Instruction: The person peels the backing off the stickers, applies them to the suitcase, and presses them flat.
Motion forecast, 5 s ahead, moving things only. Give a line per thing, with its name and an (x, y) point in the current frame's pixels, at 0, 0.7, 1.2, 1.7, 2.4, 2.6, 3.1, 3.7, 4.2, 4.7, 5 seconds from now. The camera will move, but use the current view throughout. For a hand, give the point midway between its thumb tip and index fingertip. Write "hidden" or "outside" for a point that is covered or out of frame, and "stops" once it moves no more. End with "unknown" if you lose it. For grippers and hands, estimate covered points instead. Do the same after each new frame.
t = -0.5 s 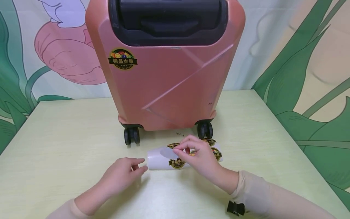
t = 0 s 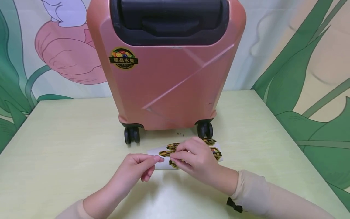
round black and gold fruit sticker: (167, 154) (167, 148) (166, 144) (167, 117) (162, 83) (161, 78) (158, 67) (156, 62) stops
left hand: (159, 161) (160, 150) (159, 146) (153, 132) (154, 116) (153, 111) (155, 101) (157, 95) unknown
right hand: (171, 153) (176, 141) (176, 142) (178, 122) (176, 92) (175, 86) (173, 76) (170, 71) stops

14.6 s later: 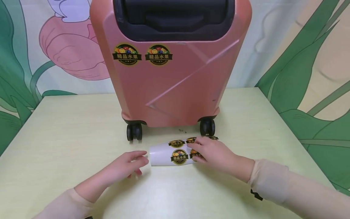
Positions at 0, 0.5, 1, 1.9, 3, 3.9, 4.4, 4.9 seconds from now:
round black and gold fruit sticker: (179, 157) (184, 158) (179, 150) (178, 147) (177, 145) (177, 145) (175, 144) (178, 141)
white sticker backing sheet: (186, 151) (189, 152) (185, 148) (184, 147) stops
left hand: (150, 152) (156, 156) (170, 159) (172, 154) (174, 148) (173, 147) (172, 149) (171, 152)
right hand: (189, 148) (186, 153) (181, 148) (177, 148) (176, 148) (175, 148) (176, 147) (179, 142)

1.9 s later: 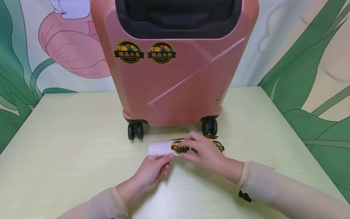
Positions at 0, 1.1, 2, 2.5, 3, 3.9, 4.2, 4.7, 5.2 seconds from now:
round black and gold fruit sticker: (179, 147) (178, 145) (178, 144) (177, 143) (180, 140) (183, 137) (182, 139) (180, 141) (176, 136)
left hand: (174, 154) (175, 147) (175, 147) (174, 149) (173, 151) (174, 154) (175, 151) (172, 144) (168, 140)
right hand: (179, 148) (178, 148) (177, 148) (178, 146) (181, 141) (186, 134) (184, 138) (178, 146) (186, 135)

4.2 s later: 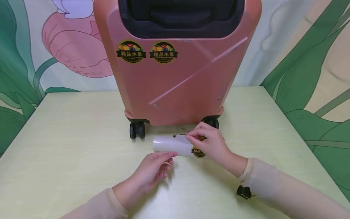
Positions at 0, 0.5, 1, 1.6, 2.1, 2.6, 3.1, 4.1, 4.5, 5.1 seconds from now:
round black and gold fruit sticker: (183, 139) (181, 141) (177, 136) (177, 136) (171, 130) (165, 106) (144, 87) (134, 78) stops
left hand: (176, 150) (174, 143) (169, 139) (169, 138) (162, 133) (129, 93) (118, 77) (122, 75) stops
right hand: (185, 137) (180, 146) (188, 135) (186, 136) (180, 133) (177, 112) (159, 95) (149, 88) stops

